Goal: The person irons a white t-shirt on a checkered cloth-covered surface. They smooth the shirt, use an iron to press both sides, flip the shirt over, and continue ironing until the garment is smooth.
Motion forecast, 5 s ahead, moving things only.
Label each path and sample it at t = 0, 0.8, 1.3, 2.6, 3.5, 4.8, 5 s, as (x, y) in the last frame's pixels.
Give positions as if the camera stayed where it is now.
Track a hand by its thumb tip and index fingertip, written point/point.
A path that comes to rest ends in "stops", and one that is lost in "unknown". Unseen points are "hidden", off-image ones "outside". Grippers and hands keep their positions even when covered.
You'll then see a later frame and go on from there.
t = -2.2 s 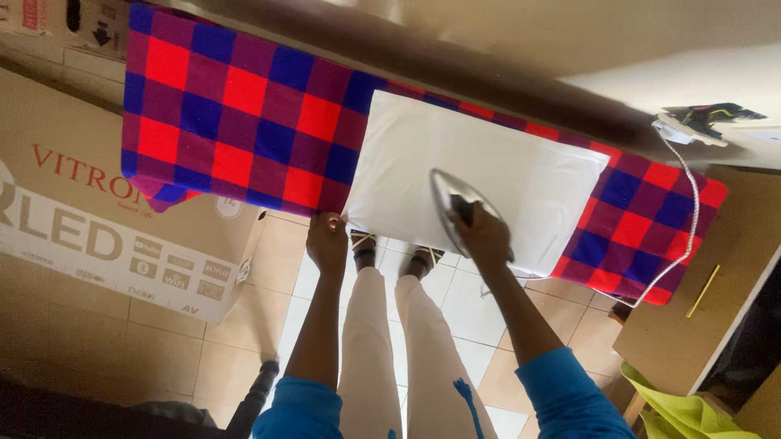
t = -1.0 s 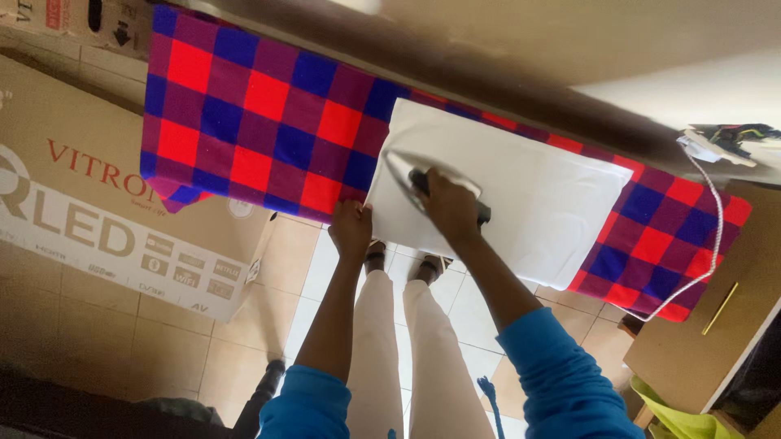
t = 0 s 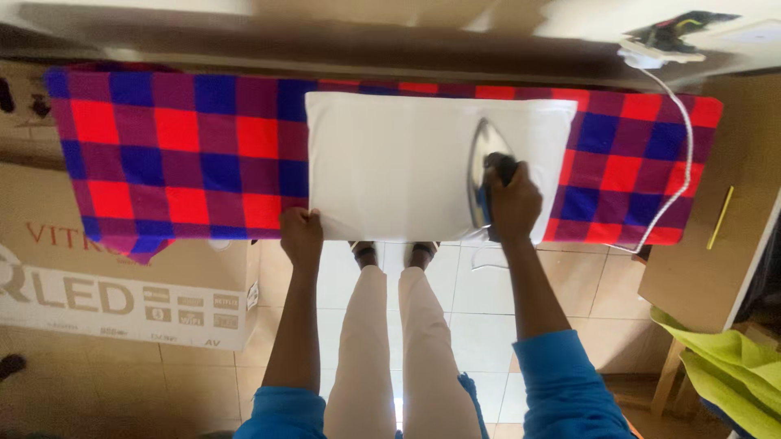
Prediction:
black and silver iron: (492, 174) (531, 227) (529, 234) (655, 242) (676, 223) (665, 240) (663, 239)
left hand: (315, 210)/(305, 214) (446, 198)/(425, 164) (441, 190)/(415, 159) (516, 239)/(534, 206) (626, 275)/(622, 245) (635, 294)/(624, 266) (633, 293)/(622, 263)
right hand: (486, 170)/(506, 178) (517, 228)/(535, 227) (508, 244)/(509, 233) (627, 253)/(634, 254) (640, 263)/(648, 236) (628, 267)/(639, 255) (624, 271)/(633, 256)

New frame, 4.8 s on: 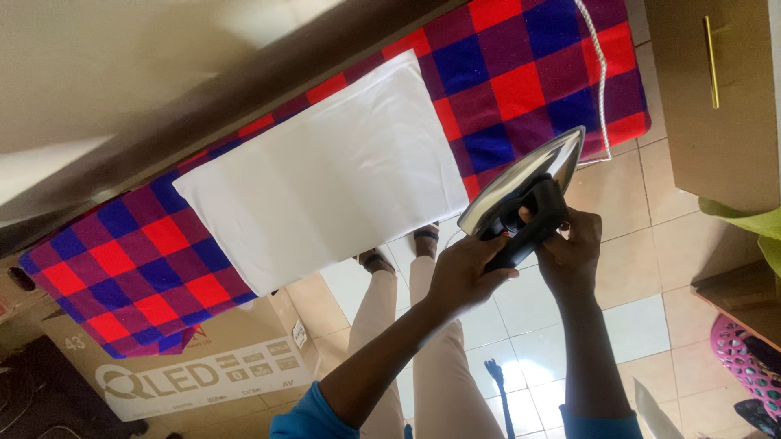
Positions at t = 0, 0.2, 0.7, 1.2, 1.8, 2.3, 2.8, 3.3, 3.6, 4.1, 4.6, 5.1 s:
black and silver iron: (522, 201) (523, 200) (525, 200) (533, 173) (559, 120) (547, 151) stops
white Under Armour t-shirt: (327, 174) (327, 174) (327, 174) (327, 174) (327, 174) (327, 174) (329, 180) (317, 206) (310, 221) (329, 242) (330, 338) (309, 309)
left hand: (517, 272)/(506, 239) (514, 272)/(504, 235) (507, 271)/(499, 234) (495, 219)/(506, 195) (444, 231)/(451, 197) (435, 254)/(430, 237) (419, 259)/(414, 244) (389, 293)/(386, 282) (352, 274)/(351, 246) (341, 312)/(346, 293) outside (113, 404)/(97, 391)
right hand: (530, 230)/(528, 216) (532, 234)/(525, 218) (529, 233)/(525, 212) (574, 206)/(541, 196) (552, 168)/(555, 143) (471, 233)/(486, 220) (445, 233)/(449, 235) (417, 261)/(405, 257) (376, 308)/(376, 283) (363, 307)/(358, 280) outside/(313, 437) outside

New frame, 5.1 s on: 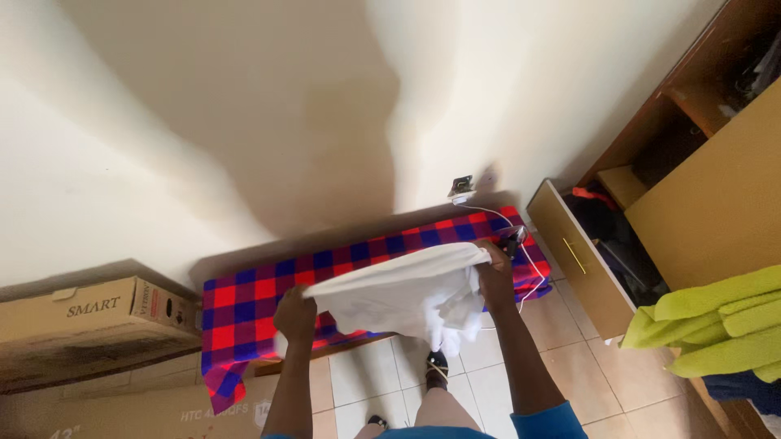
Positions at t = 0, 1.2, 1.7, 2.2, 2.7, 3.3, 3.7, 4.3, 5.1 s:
white Under Armour t-shirt: (405, 293) (355, 263) (357, 282) (397, 294) (364, 282) (373, 275) (374, 281) (379, 318) (398, 273)
left hand: (304, 298)/(306, 286) (277, 228)/(302, 209) (273, 241)/(289, 221) (373, 255)/(367, 241) (316, 228)/(308, 218) (287, 239)/(282, 236) (297, 263)/(290, 261) (307, 313)/(300, 308) (324, 301)/(315, 301)
right hand: (472, 258)/(469, 249) (387, 237)/(382, 233) (396, 212)/(389, 212) (368, 248)/(373, 238) (403, 279)/(406, 274) (429, 243)/(431, 232) (454, 230)/(458, 228) (452, 270)/(459, 263) (465, 250)/(468, 254)

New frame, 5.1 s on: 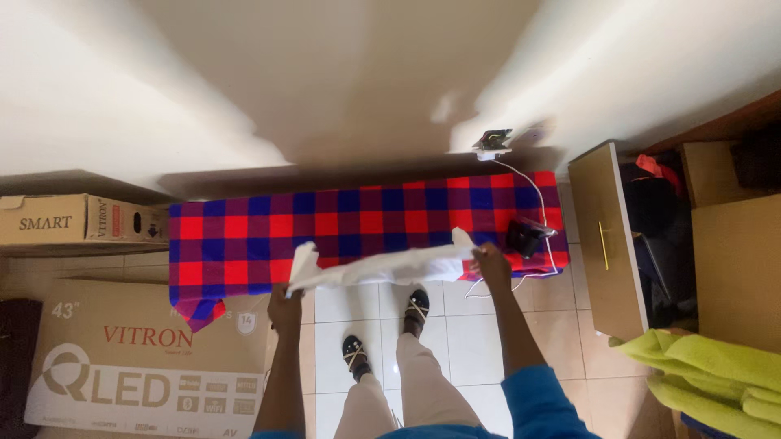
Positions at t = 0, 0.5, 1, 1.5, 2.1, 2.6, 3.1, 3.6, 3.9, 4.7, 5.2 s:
white Under Armour t-shirt: (388, 266) (384, 267) (384, 231) (381, 234) (389, 225) (395, 228) (395, 225) (382, 228) stops
left hand: (299, 285)/(289, 283) (292, 264)/(285, 270) (324, 239)/(299, 238) (284, 240)/(274, 243) (395, 189)/(394, 175) (424, 179)/(425, 171) (425, 171)/(423, 167) (440, 212)/(435, 195) (439, 224)/(434, 205) (430, 222)/(423, 201) (382, 204)/(371, 189)
right hand: (474, 248)/(477, 253) (469, 239)/(476, 245) (457, 234)/(468, 232) (484, 212)/(483, 220) (484, 208)/(484, 210) (489, 212)/(491, 213) (481, 232)/(483, 232) (462, 238)/(463, 238) (480, 236)/(480, 238) (458, 261)/(460, 266) (499, 245)/(522, 247)

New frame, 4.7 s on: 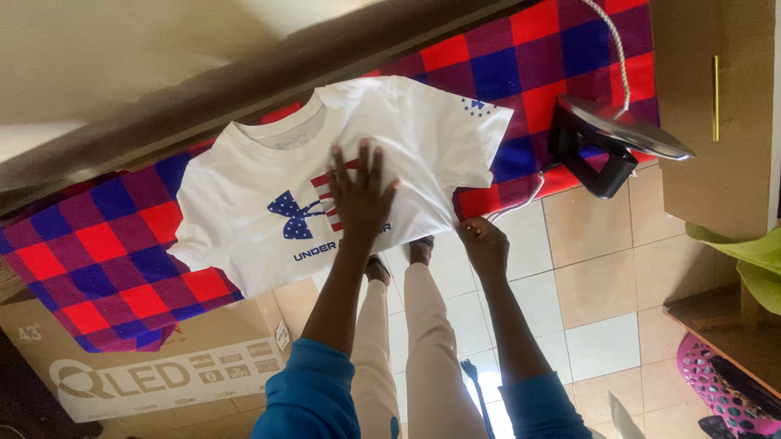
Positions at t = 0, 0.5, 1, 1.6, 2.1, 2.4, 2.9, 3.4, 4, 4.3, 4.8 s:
black and silver iron: (605, 144) (605, 144) (605, 155) (400, 218) (402, 215) (389, 167) (376, 143) (379, 163) (378, 213) (366, 197) (335, 220)
left hand: (397, 179)/(376, 145) (308, 164)/(277, 141) (301, 158)/(260, 140) (339, 178)/(328, 150) (338, 181)/(326, 153) (339, 178)/(325, 150) (333, 178)/(320, 152) (329, 182)/(317, 156) (295, 197)/(275, 175) (260, 207)/(229, 190) (222, 173)/(193, 169)
right hand: (458, 225)/(462, 227) (525, 190)/(569, 190) (580, 173)/(601, 170) (395, 230)/(406, 230) (390, 225)/(407, 231) (378, 181)/(389, 192) (363, 148)/(371, 162) (365, 169)/(375, 183) (358, 229)/(376, 227) (349, 214)/(364, 220) (314, 238)/(333, 236)

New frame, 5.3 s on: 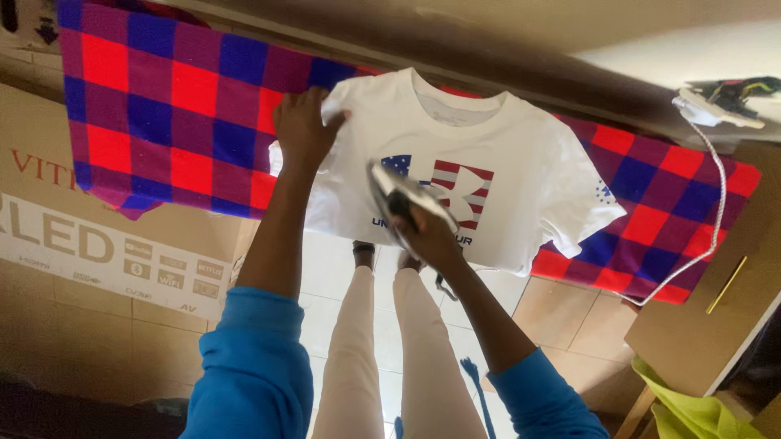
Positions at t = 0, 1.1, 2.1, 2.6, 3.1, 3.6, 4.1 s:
black and silver iron: (409, 206) (359, 206) (369, 117) (364, 138) (388, 166) (448, 172) (481, 195)
white Under Armour t-shirt: (437, 177) (420, 171) (431, 166) (434, 165) (431, 164) (427, 159) (427, 159)
left hand: (342, 114)/(323, 95) (266, 145)/(262, 141) (345, 76)/(331, 71) (312, 84)/(301, 91) (307, 83)/(298, 86) (413, 134)/(407, 97) (418, 138)/(404, 100)
right hand: (397, 220)/(406, 216) (349, 212)/(364, 219) (364, 110)/(369, 127) (353, 136)/(363, 151) (386, 164)/(395, 177) (453, 172)/(452, 183) (482, 192)/(479, 204)

